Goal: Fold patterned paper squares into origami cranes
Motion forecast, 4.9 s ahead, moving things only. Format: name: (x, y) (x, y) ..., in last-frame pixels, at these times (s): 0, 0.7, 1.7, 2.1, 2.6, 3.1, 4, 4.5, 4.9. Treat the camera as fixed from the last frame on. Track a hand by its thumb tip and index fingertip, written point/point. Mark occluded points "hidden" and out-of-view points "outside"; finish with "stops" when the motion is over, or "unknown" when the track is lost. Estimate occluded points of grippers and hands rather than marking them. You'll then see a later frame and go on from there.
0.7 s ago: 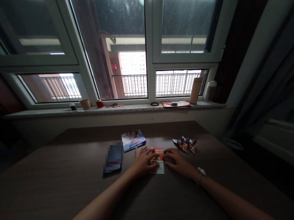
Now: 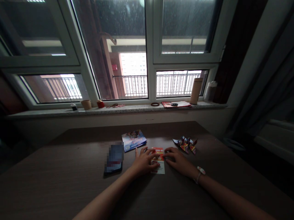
right hand: (166, 160)/(162, 157) (166, 156)/(162, 150) (166, 155)/(163, 150) (166, 155)/(163, 149) (167, 155)/(164, 153) (164, 162)/(164, 154) (164, 176)/(163, 152) (167, 161)/(163, 158) (166, 157)/(162, 152)

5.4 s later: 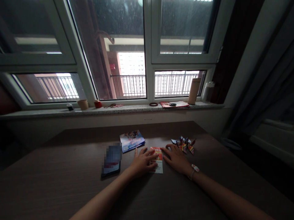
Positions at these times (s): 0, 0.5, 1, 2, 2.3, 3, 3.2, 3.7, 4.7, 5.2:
left hand: (157, 166)/(159, 156) (156, 167)/(160, 155) (153, 161)/(155, 154) (155, 161)/(157, 157) (154, 162)/(157, 158) (156, 165)/(158, 159) stops
right hand: (164, 156)/(161, 148) (165, 157)/(159, 152) (165, 158)/(162, 155) (166, 158)/(165, 160) (166, 159)/(163, 158) (164, 156)/(161, 154) (164, 158)/(159, 155) (163, 159)/(159, 156) stops

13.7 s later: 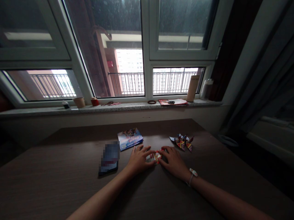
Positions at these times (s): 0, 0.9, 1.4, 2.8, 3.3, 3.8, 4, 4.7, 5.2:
right hand: (160, 159)/(158, 151) (159, 162)/(158, 152) (160, 158)/(158, 151) (160, 159)/(157, 152) (160, 159)/(157, 152) (160, 158)/(157, 152) (160, 158)/(157, 151) (162, 160)/(160, 159) (165, 155)/(162, 155)

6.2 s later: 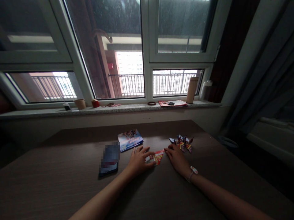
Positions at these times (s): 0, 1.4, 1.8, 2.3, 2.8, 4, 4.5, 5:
right hand: (167, 151)/(164, 150) (160, 159)/(164, 152) (159, 162)/(164, 152) (164, 155)/(164, 151) (163, 162)/(160, 163) (167, 151)/(163, 151) stops

